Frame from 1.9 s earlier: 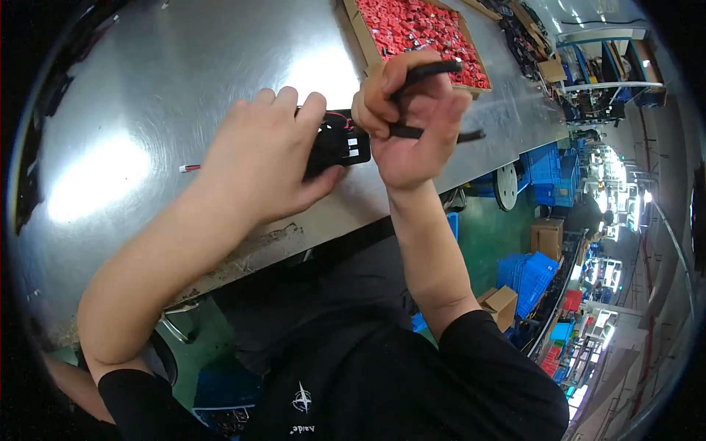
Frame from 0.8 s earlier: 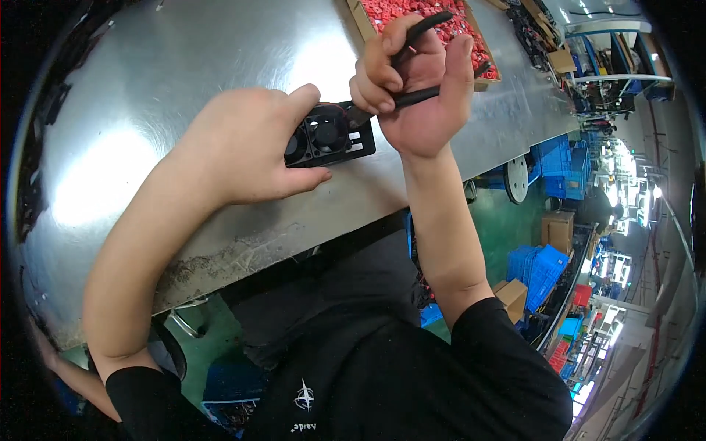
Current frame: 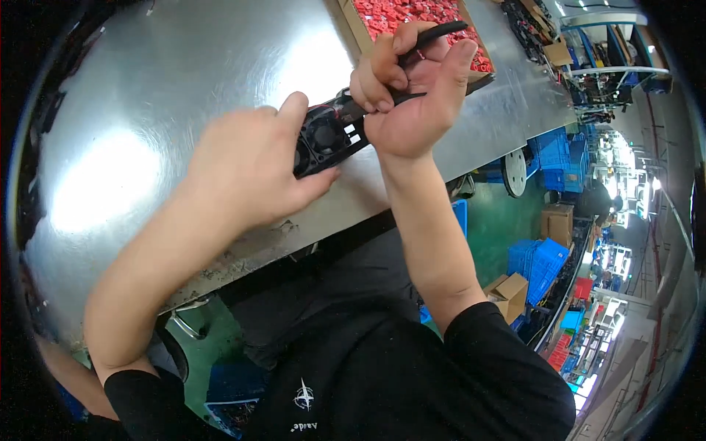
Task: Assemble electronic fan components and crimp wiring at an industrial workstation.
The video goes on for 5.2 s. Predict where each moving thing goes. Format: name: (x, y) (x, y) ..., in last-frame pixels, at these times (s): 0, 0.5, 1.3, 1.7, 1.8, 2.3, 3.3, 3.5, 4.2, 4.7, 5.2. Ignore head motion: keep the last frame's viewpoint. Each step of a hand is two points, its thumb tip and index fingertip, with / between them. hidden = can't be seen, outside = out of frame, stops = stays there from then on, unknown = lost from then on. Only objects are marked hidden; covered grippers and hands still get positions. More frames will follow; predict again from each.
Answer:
black-handled cutting pliers: (395, 86) (403, 94) (410, 153) (400, 143) (400, 143) (400, 145) (396, 141) (394, 137) (400, 133) (398, 125) (399, 136)
black dual-fan assembly: (310, 143) (315, 142) (315, 165) stops
left hand: (321, 174)/(295, 121) (323, 165)/(300, 90) (324, 196)/(318, 133) (325, 196)/(316, 135) (319, 198)/(319, 135) (328, 196)/(316, 136) (327, 194)/(315, 137) (325, 194)/(313, 136) (319, 198)/(316, 133) unknown
right hand: (491, 50)/(402, 44) (483, 74)/(427, 54) (475, 183)/(443, 73) (458, 202)/(488, 57) (453, 205)/(508, 64) (451, 223)/(532, 79) (454, 205)/(525, 72) (453, 201)/(529, 66) (463, 181)/(525, 49) (490, 142)/(509, 34) (459, 116)/(495, 40)

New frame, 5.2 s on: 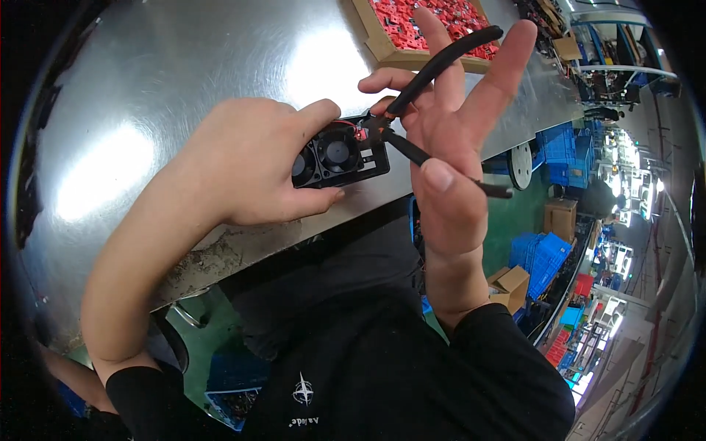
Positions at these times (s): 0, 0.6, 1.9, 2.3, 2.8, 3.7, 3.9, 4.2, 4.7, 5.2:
black-handled cutting pliers: (406, 125) (402, 140) (464, 124) (449, 113) stops
black dual-fan assembly: (321, 155) (318, 156) (310, 147) (290, 159) (410, 226) hidden hidden hidden hidden hidden
black dual-fan assembly: hidden hidden hidden hidden hidden hidden hidden (87, 80) (292, 87) (168, 73)
left hand: (314, 191)/(317, 121) (324, 186)/(314, 129) (323, 183)/(323, 114) (294, 205)/(302, 126) (348, 247)/(341, 189) (152, 130)/(135, 104) unknown
right hand: (486, 103)/(509, 28) (477, 204)/(553, 90) (439, 158)/(470, 69) (394, 174)/(411, 122) (435, 235)/(426, 230) (419, 134)/(424, 113) (394, 125)/(399, 112) (396, 127)/(401, 120) (395, 129)/(396, 122) (426, 21)/(427, 16)

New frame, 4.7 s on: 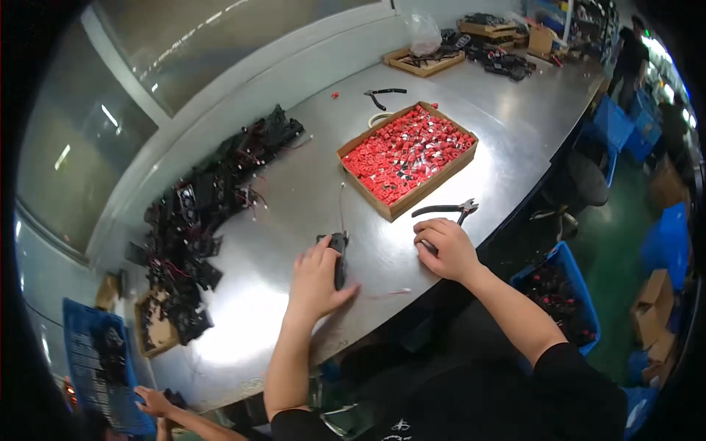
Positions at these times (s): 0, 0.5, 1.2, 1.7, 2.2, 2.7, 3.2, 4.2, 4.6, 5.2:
black dual-fan assembly: (334, 260) (289, 268) (301, 262) (312, 254) (303, 254) (264, 266) (264, 276) (267, 273) (296, 267) (308, 258)
red connector with metal prongs: hidden hidden hidden hidden hidden hidden (325, 252) (319, 251) (311, 242) (309, 250)
left hand: (349, 284)/(335, 249) (306, 260)/(300, 226) (296, 254)/(293, 223) (298, 255)/(283, 226) (288, 259)/(281, 235) (230, 259)/(269, 240) (252, 267)/(276, 285) (255, 260)/(278, 251) (278, 257)/(306, 239) (297, 264)/(305, 239)
right hand: (421, 247)/(420, 242) (417, 155)/(417, 149) (373, 161)/(379, 150) (325, 228)/(302, 214) (340, 248)/(296, 236) (333, 286)/(296, 276) (323, 258)/(305, 239) (319, 259)/(309, 245) (315, 247)/(308, 238) (311, 250)/(309, 251)

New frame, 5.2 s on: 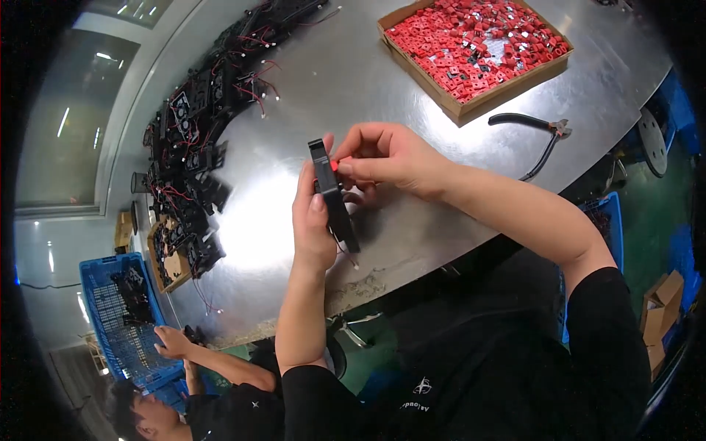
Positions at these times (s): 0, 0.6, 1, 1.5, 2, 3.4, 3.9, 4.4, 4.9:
black dual-fan assembly: (332, 196) (331, 188) (348, 193) (364, 201) (363, 197) (370, 192) (373, 191) (376, 197) (377, 197)
red connector with metal prongs: (335, 166) (338, 171) (358, 178) (378, 186) (389, 179) (393, 176) (394, 173) hidden hidden
small red square cap: hidden hidden hidden hidden hidden hidden (457, 54) (388, 176) (390, 178)
left hand: (315, 193)/(330, 144) (364, 206)/(324, 165) (380, 196)/(340, 161) (402, 212)/(362, 166) (398, 211)/(371, 169) (408, 204)/(376, 165) (409, 205)/(377, 165) stops
right hand: (338, 168)/(335, 166) (340, 175)/(334, 171) (357, 167)/(363, 179) (361, 153)/(374, 149) (364, 134)/(365, 139) (461, 55)/(464, 47) (460, 56)/(457, 48) (406, 177)/(394, 171) (408, 188)/(396, 178)

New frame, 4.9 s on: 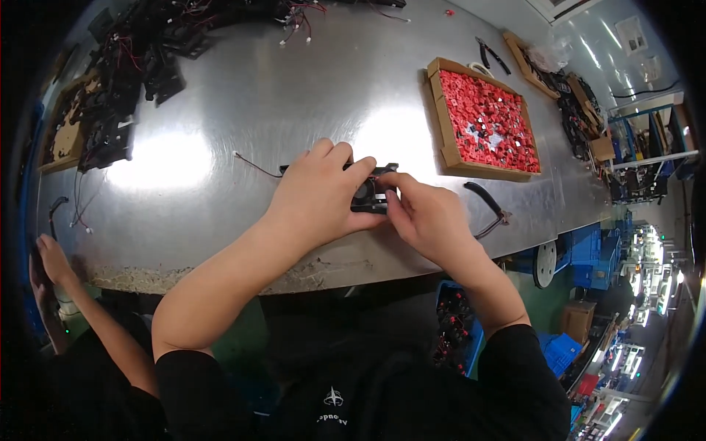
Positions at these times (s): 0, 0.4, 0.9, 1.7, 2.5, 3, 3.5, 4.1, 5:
black-handled cutting pliers: (489, 212) (489, 212) (487, 247) (438, 182) (435, 168) (450, 180) (448, 176) (435, 177) (437, 164)
black dual-fan assembly: (351, 189) (346, 187) (358, 204) (350, 197) (355, 198) stops
small red square cap: (380, 178) (378, 180) (389, 198) (386, 189) (389, 187) (386, 185) (389, 187) (386, 187) (391, 189)
left hand: (374, 214)/(368, 165) (376, 216)/(369, 165) (382, 230)/(380, 182) (368, 223)/(375, 176) (373, 225)/(368, 177) (374, 225)/(377, 170) (376, 225)/(378, 171) (376, 224)/(370, 178) (367, 226)/(354, 174)
right hand: (391, 197)/(386, 182) (448, 225)/(450, 175) (470, 274)/(474, 218) (518, 185)/(429, 169) (508, 203)/(427, 122) (546, 210)/(467, 141) (548, 223)/(460, 136) (528, 226)/(423, 136) (514, 130)/(413, 127)

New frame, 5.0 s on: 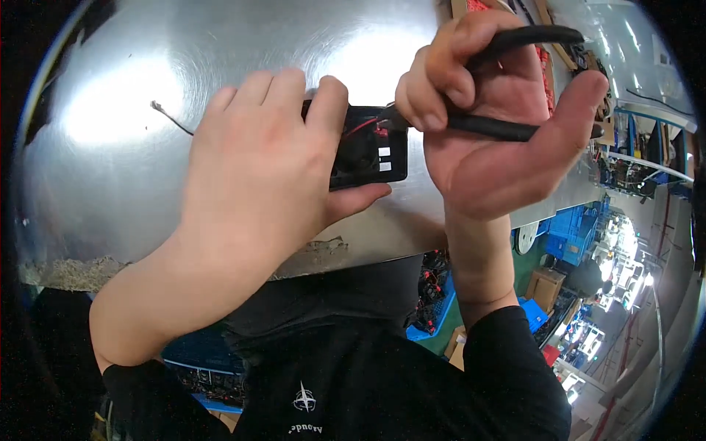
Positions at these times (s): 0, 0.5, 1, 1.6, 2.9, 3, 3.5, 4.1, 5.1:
black-handled cutting pliers: (463, 104) (453, 86) (487, 115) (471, 98) (416, 93) (413, 91) (440, 94) (439, 101) (449, 124)
small red square cap: (382, 131) (376, 144) (380, 132) (375, 125) (378, 125) (380, 127) (389, 126) (380, 131) (367, 150)
left hand: (340, 183)/(324, 104) (334, 196)/(323, 106) (342, 196)/(338, 96) (356, 182)/(354, 92) (347, 191)/(330, 114) (347, 189)/(331, 113) (364, 183)/(346, 104) (339, 187)/(335, 104) (326, 184)/(350, 108)
right hand: (626, 98)/(451, 29) (556, 1)/(397, 34) (663, 197)/(529, 73) (619, 144)/(482, 84) (568, 49)/(372, 44) outside/(360, 39) (472, 0)/(385, 17) (649, 198)/(434, 103) (618, 208)/(486, 166)

